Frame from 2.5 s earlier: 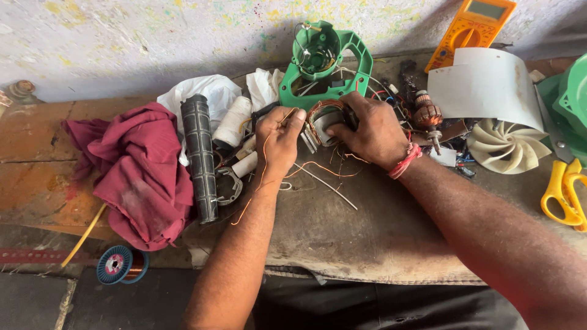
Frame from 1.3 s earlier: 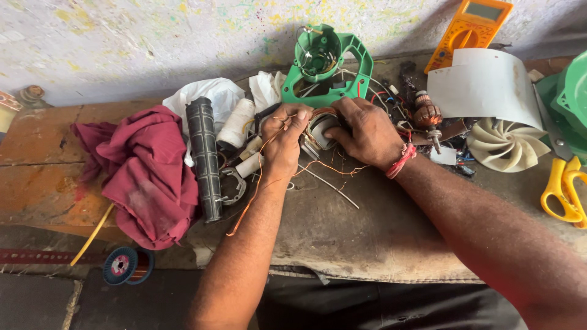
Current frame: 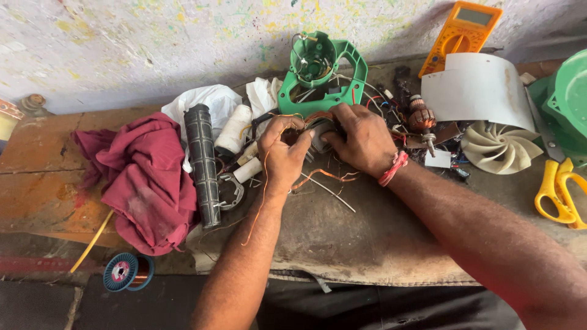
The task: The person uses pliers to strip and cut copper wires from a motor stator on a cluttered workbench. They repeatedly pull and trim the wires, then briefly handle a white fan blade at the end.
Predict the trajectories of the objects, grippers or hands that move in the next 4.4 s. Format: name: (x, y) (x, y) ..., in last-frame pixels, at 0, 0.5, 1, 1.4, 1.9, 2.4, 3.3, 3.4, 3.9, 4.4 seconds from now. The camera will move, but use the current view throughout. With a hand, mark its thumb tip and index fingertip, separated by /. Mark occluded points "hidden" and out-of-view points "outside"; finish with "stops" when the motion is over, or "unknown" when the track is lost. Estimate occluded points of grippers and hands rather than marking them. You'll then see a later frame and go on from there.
motor stator with copper windings: (318, 132) (318, 134) (319, 134) (320, 132) (317, 133) (317, 134) (320, 130) (320, 129) (303, 124) (299, 128)
long copper wire strand: (323, 172) (323, 172) (323, 172) (323, 172) (323, 172) (323, 172) (323, 172) (323, 172) (315, 135) (325, 139)
left hand: (311, 131)/(303, 127) (310, 132)/(302, 128) (310, 129)/(303, 130) (305, 131)/(304, 127) (288, 118)/(298, 128) (288, 120)/(294, 125) (307, 130)/(300, 120) (316, 135)/(307, 124) (289, 126)/(291, 125) (282, 125)/(290, 125)
right hand: (329, 138)/(334, 113) (328, 138)/(332, 113) (328, 139)/(334, 115) (328, 138)/(335, 114) (327, 138)/(333, 115) (327, 138)/(334, 114) (327, 140)/(332, 103) (328, 139)/(331, 98) (335, 158)/(331, 137) (339, 142)/(339, 142)

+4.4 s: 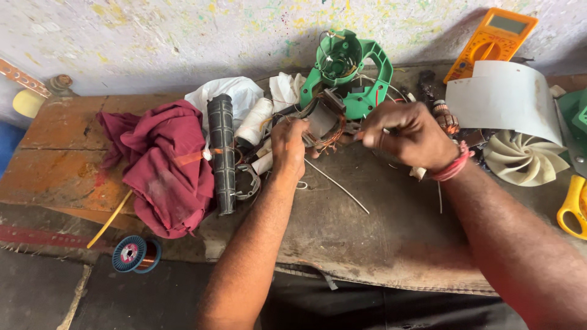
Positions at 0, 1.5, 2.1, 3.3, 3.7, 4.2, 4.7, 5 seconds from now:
motor stator with copper windings: (322, 123) (321, 121) (320, 121) (327, 126) (330, 127) (341, 127) stops
long copper wire strand: (353, 135) (311, 191) (334, 197) stops
left hand: (306, 119)/(313, 119) (303, 118)/(312, 120) (300, 117)/(308, 119) (311, 120)/(317, 125) (314, 123)/(318, 128) (325, 121)/(327, 125) stops
right hand: (365, 140)/(365, 140) (363, 146)/(356, 142) (361, 150)/(364, 138) (353, 148)/(356, 121) (348, 142)/(359, 126) (357, 140)/(373, 125) (371, 135)/(370, 123) (356, 146)/(371, 124)

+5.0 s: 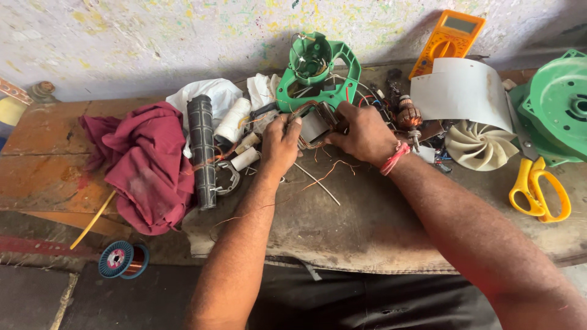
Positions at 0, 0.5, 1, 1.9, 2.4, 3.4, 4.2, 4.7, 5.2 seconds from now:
motor stator with copper windings: (314, 125) (314, 123) (317, 126) (323, 128) (314, 126) (278, 125) (274, 139) stops
white plastic fan blade: (481, 144) (481, 144) (481, 144) (481, 144) (481, 144) (482, 147) (353, 124) (341, 116) (299, 87)
long copper wire strand: (316, 182) (316, 182) (316, 182) (316, 182) (316, 182) (316, 182) (316, 182) (316, 182) (330, 246)
left hand: (299, 119)/(302, 121) (299, 118)/(300, 117) (325, 214)/(309, 177) (325, 119)/(329, 95) (317, 122)/(315, 101) (281, 99)/(276, 95) (318, 128)/(314, 111) (311, 114)/(304, 101) (274, 103)/(256, 87)
right hand: (329, 140)/(341, 120) (327, 139)/(343, 122) (327, 126)/(348, 121) (344, 138)/(344, 120) (338, 135)/(338, 119) (488, 169)/(472, 157) (375, 127)/(374, 122) (361, 125)/(358, 108) (305, 182)/(301, 161)

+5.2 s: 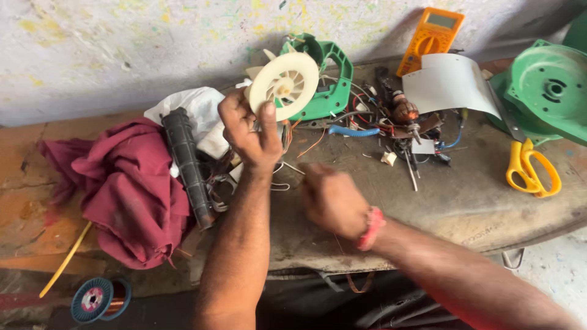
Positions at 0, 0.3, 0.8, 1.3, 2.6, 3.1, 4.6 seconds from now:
white plastic fan blade: (283, 87) (309, 97) (275, 81) (259, 87) (345, 141) stops
left hand: (267, 104)/(244, 88) (284, 107)/(272, 86) (259, 102)/(239, 89) (257, 125)/(221, 110) (328, 136)/(328, 114) (336, 138)/(326, 116) (334, 134)/(323, 114)
right hand: (305, 185)/(297, 164) (273, 191)/(275, 174) (371, 154)/(374, 144) (393, 149)/(392, 146) (390, 130)/(384, 128) (367, 160)/(374, 157) (360, 153)/(368, 148)

